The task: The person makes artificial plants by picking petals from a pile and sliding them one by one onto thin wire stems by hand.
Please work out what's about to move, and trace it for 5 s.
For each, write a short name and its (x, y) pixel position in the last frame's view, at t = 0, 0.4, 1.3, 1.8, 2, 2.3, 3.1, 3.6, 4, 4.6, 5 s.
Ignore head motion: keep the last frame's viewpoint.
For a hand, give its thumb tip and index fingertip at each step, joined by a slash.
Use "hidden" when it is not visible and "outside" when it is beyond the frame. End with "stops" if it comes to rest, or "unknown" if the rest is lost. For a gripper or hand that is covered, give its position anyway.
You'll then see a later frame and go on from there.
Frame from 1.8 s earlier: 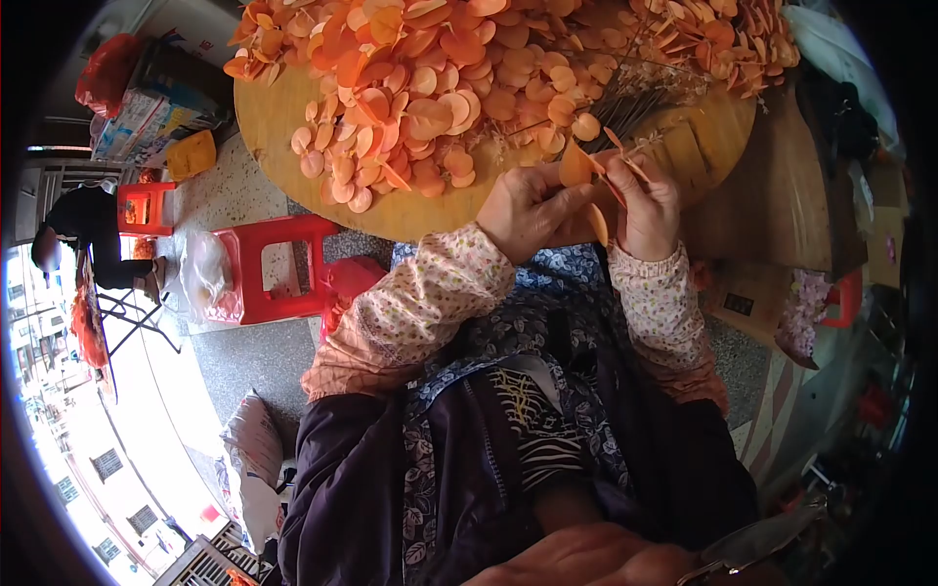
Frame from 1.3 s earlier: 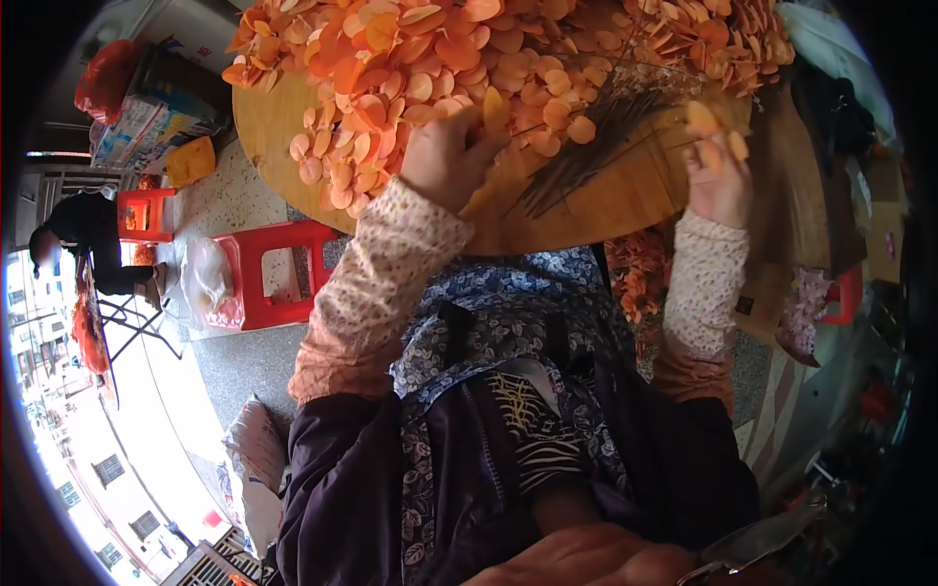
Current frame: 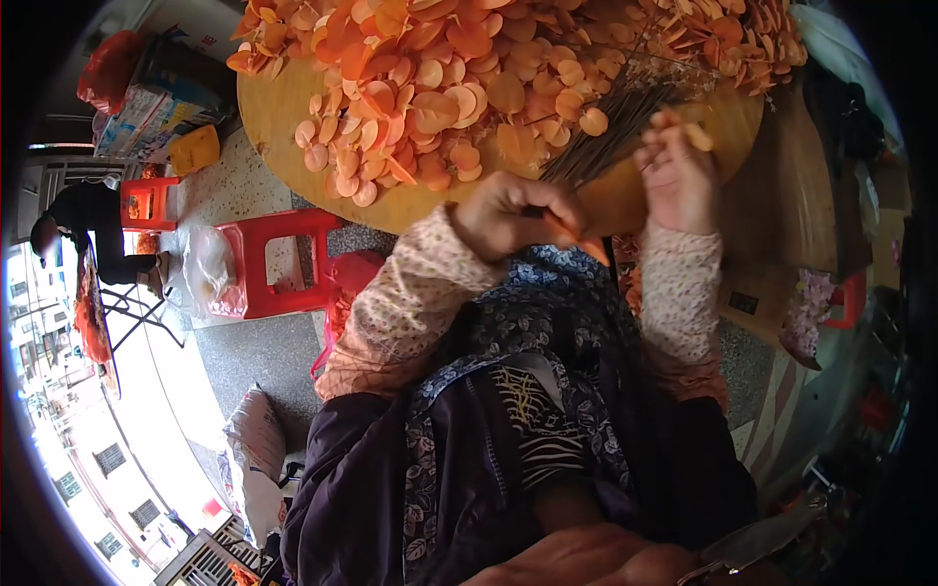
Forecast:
thin wire stem with sprig tip: (627, 173) (636, 151) (735, 145) (662, 180) (669, 197) (673, 179) (670, 193) (670, 171) (674, 188) stops
small orange petal pair: (689, 130) (725, 111) (763, 120) (755, 195) (767, 237) (771, 193) (757, 219) (762, 173) (758, 213) (758, 203) (754, 217)
medium orange petal pair: (583, 242) (564, 200) (512, 144) (539, 163) (545, 164) (542, 168) stops
left hand: (565, 241)/(572, 234) (540, 197)/(550, 179) (495, 155)/(503, 127) (526, 173)/(528, 157) (527, 178)/(530, 160) (528, 174)/(534, 166) (533, 171)/(539, 173) (538, 170)/(543, 176) (519, 153)/(530, 168) (525, 155)/(537, 173) (522, 151)/(535, 174)
right hand: (682, 131)/(669, 122) (715, 112)/(703, 104) (706, 140)/(707, 135) (560, 156)/(555, 146) (559, 157)/(561, 162) (558, 160)/(562, 171) (551, 169)/(555, 177) (566, 153)/(572, 171) (573, 148)/(568, 161) (563, 154)/(555, 159) (560, 160)/(555, 153)

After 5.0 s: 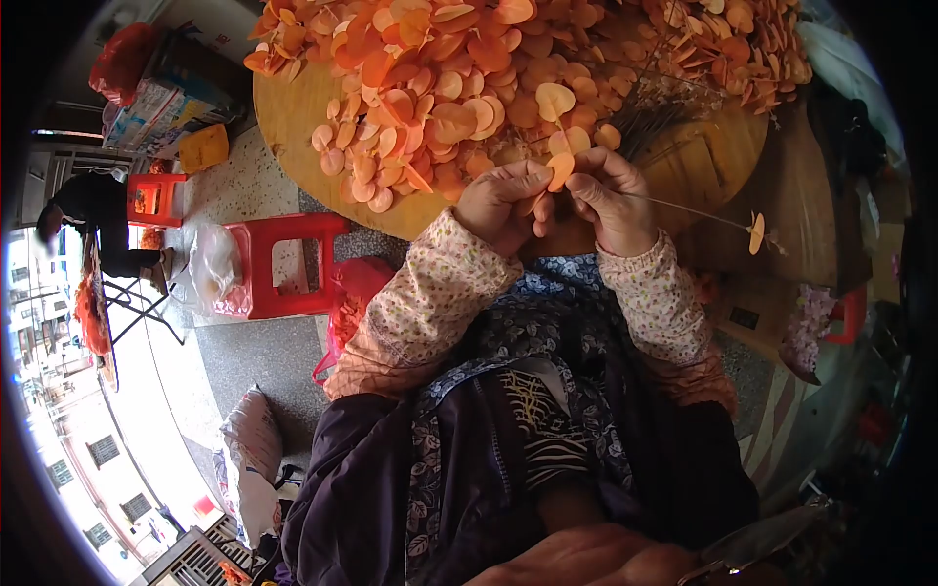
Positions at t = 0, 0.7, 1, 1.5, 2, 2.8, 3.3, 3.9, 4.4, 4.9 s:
thin wire stem with sprig tip: (679, 207) (670, 227) (666, 227) (663, 218) (666, 220) (681, 186) (712, 162) (709, 205) (711, 215) (684, 202)
small orange petal pair: (756, 233) (743, 269) (740, 268) (743, 252) (744, 261) (750, 240) (792, 140) (784, 206) (812, 239) (794, 211)
medium orange petal pair: (554, 188) (551, 188) (552, 193) (555, 199) (555, 193) (554, 181) (554, 181) (554, 181) (569, 179) (579, 198)
medium orange petal pair: hidden hidden hidden (543, 174) (546, 169) (509, 157) (499, 171) hidden hidden (477, 172)
left hand: (537, 165)/(549, 188) (543, 169)/(554, 186) (551, 167)/(552, 174) (552, 181)/(556, 180) (549, 183)/(556, 179) (486, 153)/(502, 160) (483, 180)/(487, 182) (514, 194)/(515, 166) (549, 177)/(547, 160) (562, 214)/(563, 215)
right hand: (574, 175)/(569, 168) (567, 177)/(562, 174) (565, 173)/(563, 174) (564, 174)/(565, 177) (569, 171)/(568, 170) (601, 145)/(604, 129) (662, 174)/(645, 162) (629, 200)/(628, 200) (611, 203)/(616, 201) (594, 200)/(593, 198)

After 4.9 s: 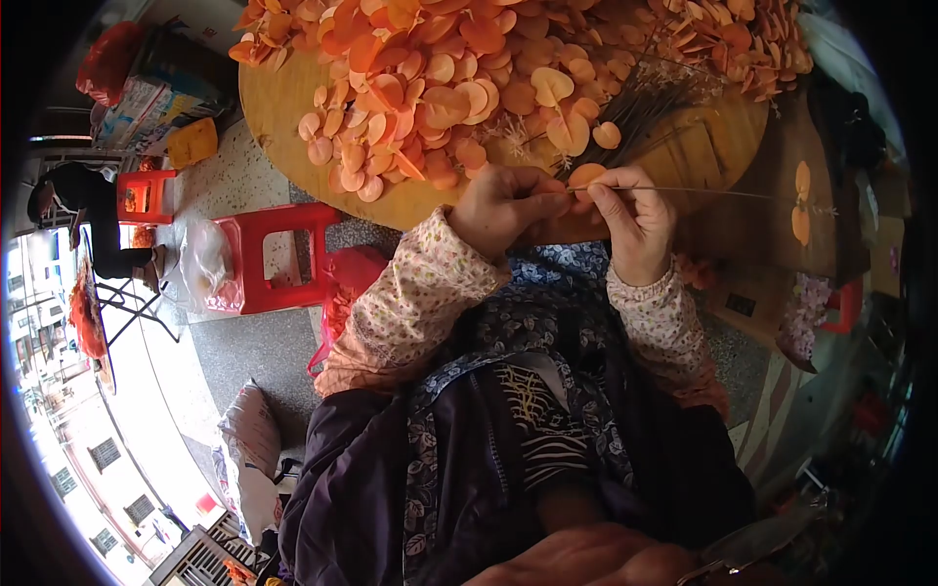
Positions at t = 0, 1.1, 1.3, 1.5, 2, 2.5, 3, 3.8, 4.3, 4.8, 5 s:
thin wire stem with sprig tip: (689, 190) (665, 209) (662, 200) (649, 197) (624, 193) (740, 200) (723, 204) (683, 193) (675, 231) (671, 182) (672, 173)
small orange petal pair: (802, 204) (765, 210) (750, 192) (737, 189) (713, 163) (808, 219) (830, 241) (802, 197) (787, 275) (777, 173) (774, 153)
large orange petal pair: (560, 108) (560, 108) (560, 108) (560, 108) (560, 108) (565, 103) (553, 144) (563, 187) (575, 186) (584, 207) (581, 207)
medium orange petal pair: (579, 185) (583, 214) (588, 205) (660, 195) (701, 180) (797, 235) (813, 236) (782, 197) (760, 266) (760, 175) (757, 154)
left hand: (561, 201)/(562, 202) (561, 223)/(571, 211) (565, 230)/(571, 220) (534, 221)/(534, 214) (518, 228)/(513, 227) (571, 128)/(568, 116) (550, 136)/(555, 140) (555, 211)/(557, 219) (565, 223)/(563, 219) (556, 212)/(559, 203) (557, 214)/(560, 210)
right hand: (595, 187)/(594, 185) (592, 204)/(590, 202) (592, 211)/(598, 208) (651, 190)/(660, 184) (706, 178)/(702, 155) (665, 178)/(655, 181) (633, 179)/(627, 168) (591, 193)/(587, 189) (575, 201)/(576, 196) (591, 202)/(586, 198) (582, 210)/(577, 199)

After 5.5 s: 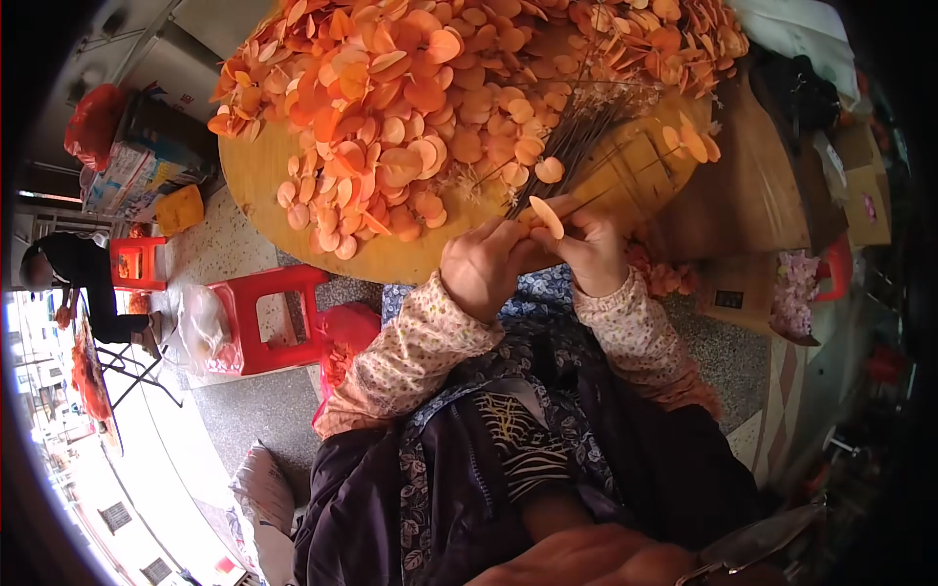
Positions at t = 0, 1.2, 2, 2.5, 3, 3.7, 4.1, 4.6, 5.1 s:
thin wire stem with sprig tip: (616, 183) (577, 208) (641, 213) (625, 217) (616, 178) (613, 211) (618, 301) (614, 360) (607, 336)
small orange petal pair: (702, 141) (671, 155) (722, 208) (741, 234) (725, 194) (743, 237) (744, 346) (726, 416) (694, 387)
large orange petal pair: (550, 220) (642, 160) (710, 210) (700, 216) (680, 174) (694, 216) (692, 318) (680, 386) (655, 361)
medium orange petal pair: (684, 142) (661, 164) (716, 210) (718, 240) (701, 189) (718, 234) (715, 337) (698, 404) (673, 375)
large orange petal pair: hidden hidden (401, 141) (505, 206) (508, 167) (499, 188) (504, 267) (510, 307) (518, 291)
round orange petal pair: hidden hidden (454, 167) (486, 278) (481, 236) (480, 242) (466, 231) stops
left hand: (526, 246)/(526, 234) (493, 265)/(493, 257) (395, 153)/(405, 136) (496, 232)/(504, 210) (480, 186)/(488, 171) (479, 217)/(484, 212) (477, 286)/(482, 280) (484, 326)/(489, 314) (499, 317)/(503, 305)
right hand: (536, 233)/(538, 222) (561, 211)/(547, 209) (560, 219)/(555, 212) (532, 213)/(526, 205) (522, 174)/(520, 170) (517, 203)/(511, 194) (514, 282)/(509, 276) (511, 326)/(504, 320) (512, 302)/(512, 297)

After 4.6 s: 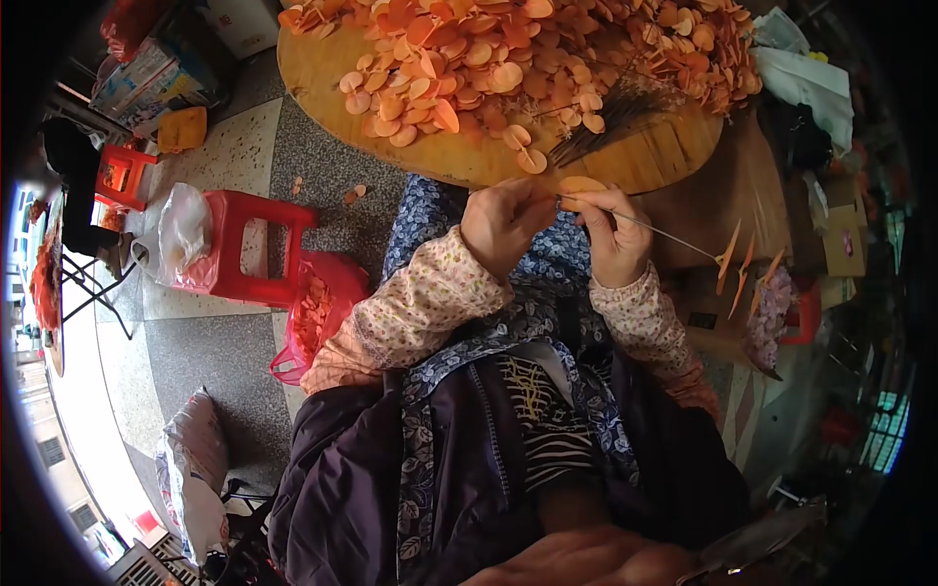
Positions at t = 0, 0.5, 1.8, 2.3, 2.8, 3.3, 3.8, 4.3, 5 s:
thin wire stem with sprig tip: (671, 237) (651, 239) (629, 171) (628, 174) (686, 192) hidden hidden hidden hidden
small orange petal pair: (765, 283) (729, 280) (682, 153) (682, 155) (716, 180) hidden hidden hidden hidden
large orange petal pair: (727, 258) (696, 256) (654, 155) (653, 154) (696, 181) hidden hidden hidden hidden
medium orange petal pair: (742, 275) (710, 271) (669, 153) (669, 153) (707, 184) hidden hidden hidden hidden
large orange petal pair: (579, 190) (578, 190) (587, 182) (620, 164) (682, 180) hidden hidden hidden hidden
round orange petal pair: (525, 149) (525, 149) (525, 149) (525, 149) (525, 149) (530, 128) stops
left hand: (546, 211)/(547, 206) (554, 214)/(557, 206) (569, 201)/(572, 204) (572, 202)/(573, 209) (570, 189)/(572, 186) (527, 131)/(536, 116) (573, 162)/(576, 142) (586, 201)/(606, 179) (572, 211)/(594, 189)
right hand: (583, 200)/(578, 194) (572, 196)/(575, 189) (600, 183)/(599, 185) (611, 178)/(611, 185) (675, 196)/(671, 193) (685, 210)/(688, 211) (641, 157)/(640, 140) (649, 194)/(654, 185) (614, 196)/(602, 209)

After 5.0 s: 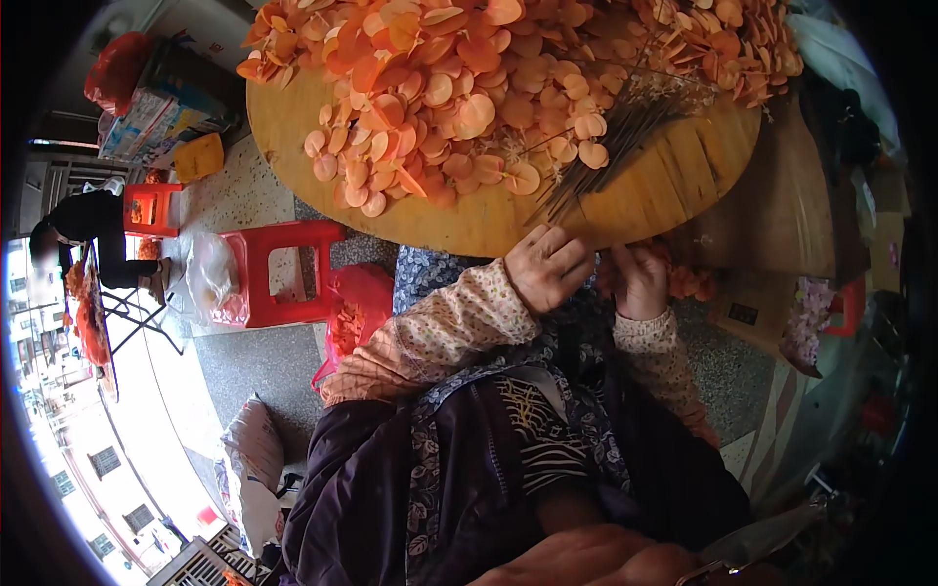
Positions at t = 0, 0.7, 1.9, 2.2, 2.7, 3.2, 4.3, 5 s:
thin wire stem with sprig tip: (623, 252) (783, 222) (703, 149) (693, 166) (681, 161) (682, 170) (676, 228) (656, 188)
small orange petal pair: hidden hidden (575, 129) (577, 138) (565, 177) (563, 183) (572, 196) (561, 207)
left hand: (563, 278)/(589, 251) (571, 150)/(562, 141) (558, 130)/(548, 124) (562, 162)/(567, 170) (550, 198)/(553, 209) (549, 200)/(553, 210) (562, 221)/(565, 221) (549, 232)/(553, 226)
right hand: (621, 243)/(608, 257) (717, 202)/(714, 203) (611, 158)/(610, 156) (609, 164)/(608, 158) (587, 173)/(585, 172) (583, 181)/(581, 179) (576, 200)/(579, 193) (563, 221)/(562, 211)

